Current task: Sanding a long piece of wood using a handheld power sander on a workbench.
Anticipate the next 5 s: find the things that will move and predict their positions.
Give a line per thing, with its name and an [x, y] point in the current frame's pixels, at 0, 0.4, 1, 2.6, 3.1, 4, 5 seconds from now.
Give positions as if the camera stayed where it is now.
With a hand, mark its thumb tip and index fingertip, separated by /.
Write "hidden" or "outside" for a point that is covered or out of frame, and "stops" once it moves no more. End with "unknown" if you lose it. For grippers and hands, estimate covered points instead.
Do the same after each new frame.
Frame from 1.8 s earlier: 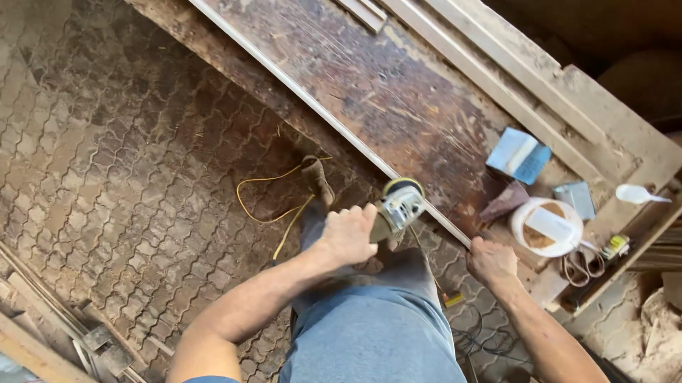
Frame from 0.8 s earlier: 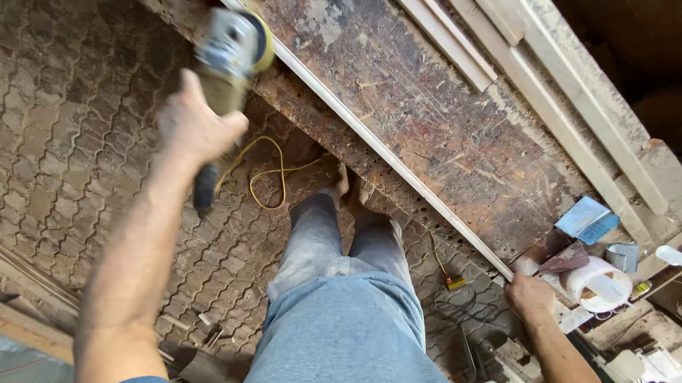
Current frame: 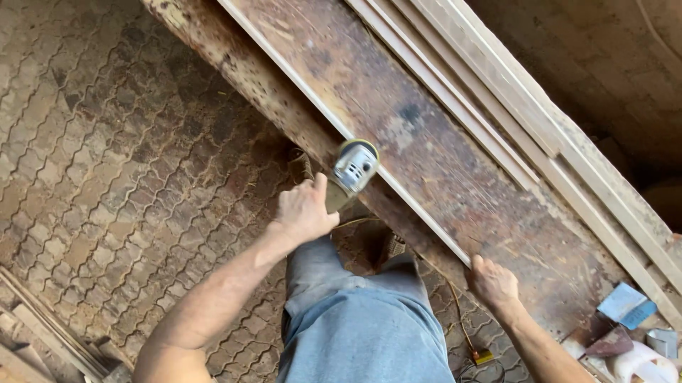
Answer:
handheld power sander with yellow disc: [343, 184] [200, 32] [297, 133] outside outside [195, 98] [107, 162]
long pale wooden strip: [325, 112] [325, 112] [274, 59] [270, 81] [272, 72] [251, 38] [297, 101]
left hand: [330, 213]/[318, 181] [201, 60]/[183, 25] [276, 156]/[272, 121] outside outside [191, 129]/[183, 105] [110, 176]/[113, 151]
right hand: [471, 265]/[480, 276] [465, 261]/[475, 269] [412, 213]/[425, 209] [391, 206]/[399, 198] [382, 197]/[390, 193] [357, 162]/[362, 148] [144, 248]/[170, 198]

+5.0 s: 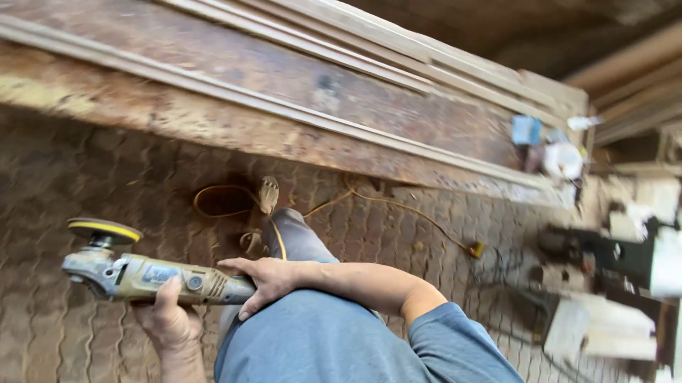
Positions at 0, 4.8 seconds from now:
long pale wooden strip: [256, 102] outside
right hand: [247, 314]/[223, 267] outside

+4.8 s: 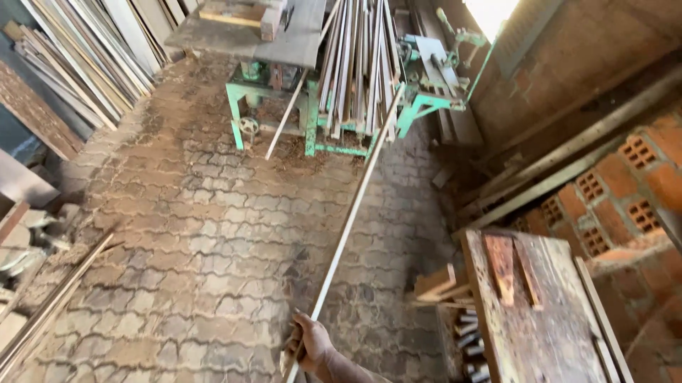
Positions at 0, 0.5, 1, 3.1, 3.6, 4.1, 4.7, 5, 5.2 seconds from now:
long pale wooden strip: [350, 218] [340, 141] [346, 131] [353, 172] [347, 188] [304, 155] [312, 159] [312, 168] [312, 177]
thin light wooden slat: [293, 101] [293, 101] [293, 101] [293, 101] [253, 96] [205, 89] [327, 75] [336, 106] [343, 117]
right hand: [297, 309]/[296, 324] [375, 203]/[367, 206] [385, 271]/[381, 273] unknown

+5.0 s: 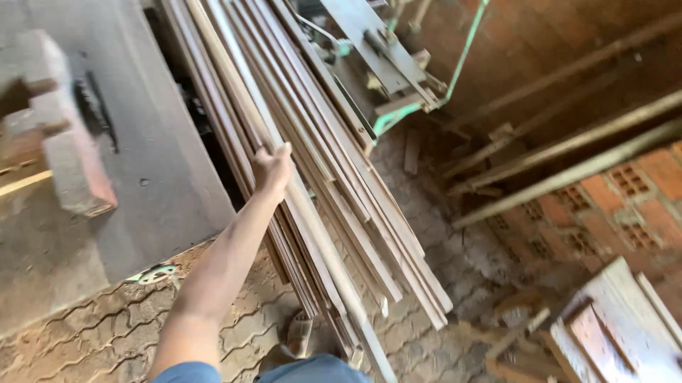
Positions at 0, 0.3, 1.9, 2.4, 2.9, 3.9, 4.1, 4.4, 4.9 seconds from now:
shorter grooved wooden strip: hidden hidden [505, 332] [505, 332] [505, 332] outside outside outside outside
thin light wooden slat: [266, 149] [301, 134] hidden hidden hidden hidden hidden hidden hidden
left hand: [284, 148]/[281, 155] [296, 189]/[268, 182] unknown

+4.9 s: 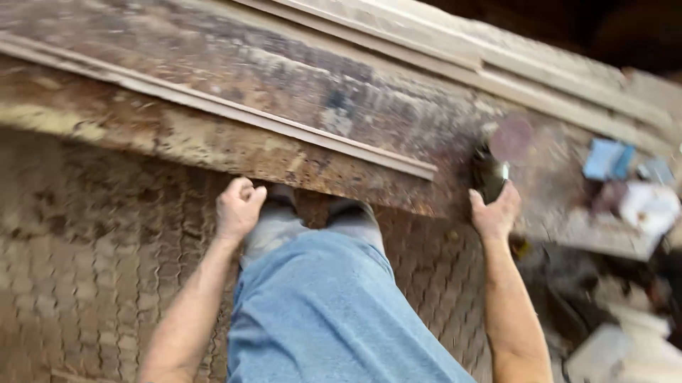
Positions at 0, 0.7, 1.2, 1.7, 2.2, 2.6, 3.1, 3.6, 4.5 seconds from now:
handheld power sander with yellow disc: [494, 179] [391, 212] outside [22, 325] outside outside outside outside outside
shorter grooved wooden strip: [202, 102] [202, 102] [202, 102] [202, 102] [220, 117] [180, 126] [102, 114] [56, 101] [137, 112]
left hand: [263, 191]/[253, 188] [278, 249]/[270, 247] [88, 325]/[129, 276] [117, 286]/[150, 260] outside/[20, 231] outside outside outside outside
right hand: [471, 192]/[507, 178] [402, 196]/[409, 182] [177, 335]/[167, 275] [179, 305]/[167, 259] [226, 141]/[220, 103] [191, 139]/[186, 116] [115, 154]/[111, 118] outside [183, 132]/[179, 107]

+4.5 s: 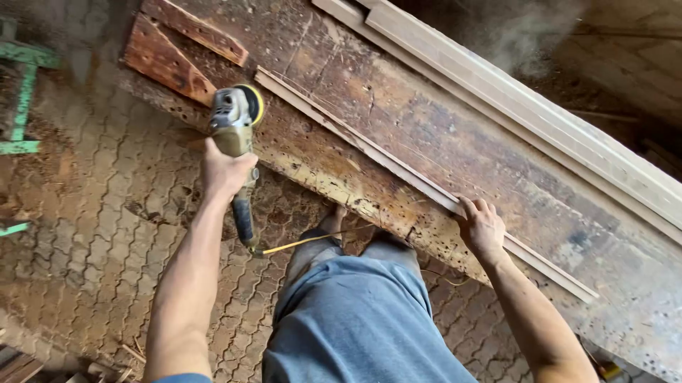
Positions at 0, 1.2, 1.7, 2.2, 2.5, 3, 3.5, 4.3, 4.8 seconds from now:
handheld power sander with yellow disc: [233, 144] [372, 204] [242, 128] [323, 171] [387, 210] [304, 210] [225, 117] [365, 192] [414, 232]
shorter grooved wooden strip: [426, 186] [428, 187] [427, 188] [426, 183] [430, 185] [380, 159] [334, 129] [371, 146] [388, 156]
left hand: [250, 161]/[226, 143] [363, 227]/[350, 184] [257, 149]/[212, 113] [330, 196]/[301, 157] [382, 236]/[367, 193] [310, 232]/[294, 212] [240, 137]/[209, 113] [376, 211]/[337, 178] [427, 251]/[391, 219]
right hand: [454, 217]/[461, 196] [458, 214]/[463, 203] [457, 216]/[466, 206] [464, 212]/[467, 203] [457, 216]/[463, 201] [405, 186]/[410, 165] [502, 231]/[527, 224] [536, 244]/[535, 249] [539, 242]/[537, 248]

